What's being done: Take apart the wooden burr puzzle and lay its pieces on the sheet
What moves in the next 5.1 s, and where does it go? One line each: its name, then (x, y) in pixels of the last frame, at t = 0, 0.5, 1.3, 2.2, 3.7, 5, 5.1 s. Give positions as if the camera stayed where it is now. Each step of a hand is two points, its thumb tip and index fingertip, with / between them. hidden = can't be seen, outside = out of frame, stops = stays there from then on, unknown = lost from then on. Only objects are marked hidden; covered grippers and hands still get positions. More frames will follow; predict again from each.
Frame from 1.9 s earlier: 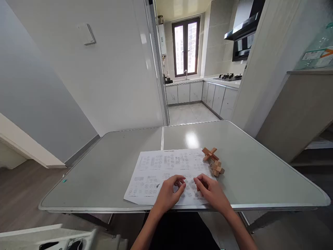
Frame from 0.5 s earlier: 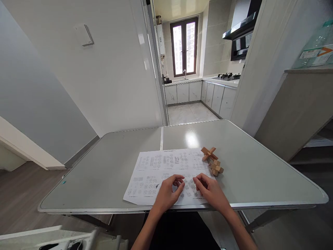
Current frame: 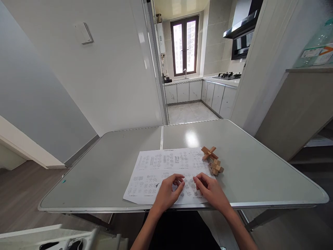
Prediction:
slotted wooden puzzle piece: (209, 153) (209, 153) (209, 153) (209, 153) (205, 152) (181, 175) (181, 174)
notched wooden puzzle piece: (209, 153) (209, 153) (209, 153) (209, 153) (205, 153) (182, 175) (182, 175)
slotted wooden puzzle piece with dark mark: (209, 153) (209, 153) (209, 153) (209, 153) (204, 151) (180, 172) (180, 172)
left hand: (184, 183)/(186, 180) (185, 183)/(186, 180) (184, 183)/(186, 180) (184, 184)/(186, 179) (184, 182)/(186, 179) (182, 185)/(174, 167) (181, 185)/(174, 167)
right hand: (194, 178)/(197, 187) (193, 178)/(197, 187) (193, 178)/(197, 187) (193, 178)/(197, 187) (203, 155)/(206, 160) (185, 180)/(189, 194) (185, 180)/(189, 193)

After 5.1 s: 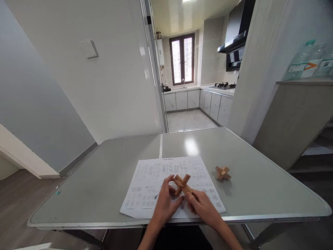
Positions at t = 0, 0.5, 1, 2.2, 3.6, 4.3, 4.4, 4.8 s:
slotted wooden puzzle piece: (182, 185) (181, 187) (181, 190) (183, 194) (183, 194) (183, 194) (183, 196) (185, 193)
notched wooden puzzle piece: (183, 185) (182, 188) (182, 190) (180, 193) (180, 194) (180, 193) (181, 196) (182, 193)
slotted wooden puzzle piece with dark mark: (181, 182) (179, 186) (180, 188) (181, 191) (181, 192) (181, 191) (182, 193) (184, 190)
left hand: (182, 197)/(175, 177) (183, 197)/(176, 177) (186, 203)/(181, 178) (192, 211)/(181, 180) (192, 211)/(180, 182) (193, 212)/(179, 180) (195, 216)/(180, 180) (198, 216)/(181, 177)
right hand: (186, 191)/(190, 206) (185, 192)/(190, 207) (187, 188)/(191, 205) (188, 186)/(192, 197) (189, 187)/(193, 198) (188, 187)/(194, 199) (189, 187)/(195, 199) (192, 184)/(196, 198)

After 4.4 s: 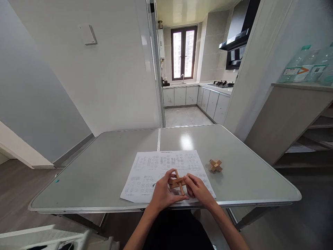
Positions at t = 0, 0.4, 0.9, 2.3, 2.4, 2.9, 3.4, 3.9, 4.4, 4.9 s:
slotted wooden puzzle piece: (180, 183) (182, 179) (181, 184) (184, 186) (184, 186) (192, 194) (194, 197) (193, 199) (188, 188) (176, 172)
notched wooden puzzle piece: (177, 183) (179, 179) (177, 184) (178, 185) (179, 185) (183, 189) (185, 193) (181, 192) (178, 182) (175, 166)
slotted wooden puzzle piece with dark mark: (178, 181) (181, 177) (180, 181) (182, 182) (182, 182) (195, 188) (199, 192) (196, 194) (191, 183) (180, 169)
left hand: (189, 199)/(177, 170) (192, 199)/(178, 166) (188, 200)/(178, 169) (192, 205)/(182, 170) (192, 208)/(182, 171) (201, 214)/(189, 172) (204, 221)/(193, 174) (201, 227)/(191, 177) (194, 205)/(189, 180) (179, 173)/(174, 176)
right hand: (185, 175)/(189, 186) (188, 172)/(190, 184) (188, 176)/(193, 190) (191, 176)/(195, 192) (191, 177)/(196, 193) (198, 189)/(188, 193) (200, 191)/(190, 199) (194, 186)/(186, 204) (192, 181)/(191, 204) (186, 166)/(183, 181)

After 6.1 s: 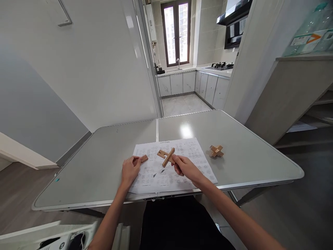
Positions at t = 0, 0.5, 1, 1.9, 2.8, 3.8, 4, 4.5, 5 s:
slotted wooden puzzle piece: (141, 160) (140, 162) (140, 162) (140, 162) (140, 162) (137, 150) stops
notched wooden puzzle piece: (165, 156) (162, 167) (164, 175) (152, 167) (151, 168) (140, 152) stops
slotted wooden puzzle piece with dark mark: (169, 157) (163, 168) (163, 175) (182, 175) (153, 170) (142, 152) (142, 153) (145, 156) (144, 159)
left hand: (141, 158)/(141, 160) (157, 159)/(161, 166) (159, 165)/(161, 170) (148, 168)/(151, 174) (150, 173)/(149, 175) (141, 150)/(138, 153) (141, 152)/(139, 153) (142, 156)/(140, 159) (139, 158)/(138, 158)
right hand: (172, 153)/(173, 166) (167, 163)/(170, 177) (167, 174)/(160, 166) (181, 171)/(177, 168) (184, 167)/(183, 169) (193, 168)/(192, 171) stops

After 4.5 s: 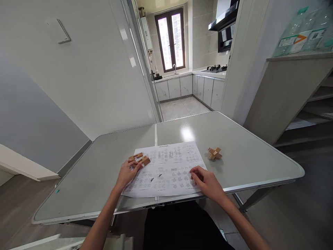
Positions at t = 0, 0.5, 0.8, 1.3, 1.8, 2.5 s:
slotted wooden puzzle piece with dark mark: (144, 162) (144, 165) (144, 165) stops
left hand: (141, 163)/(139, 165) (139, 165)/(138, 165) (137, 164)/(134, 162) (143, 171)/(134, 160) (137, 169)/(129, 162) (134, 169)/(129, 165)

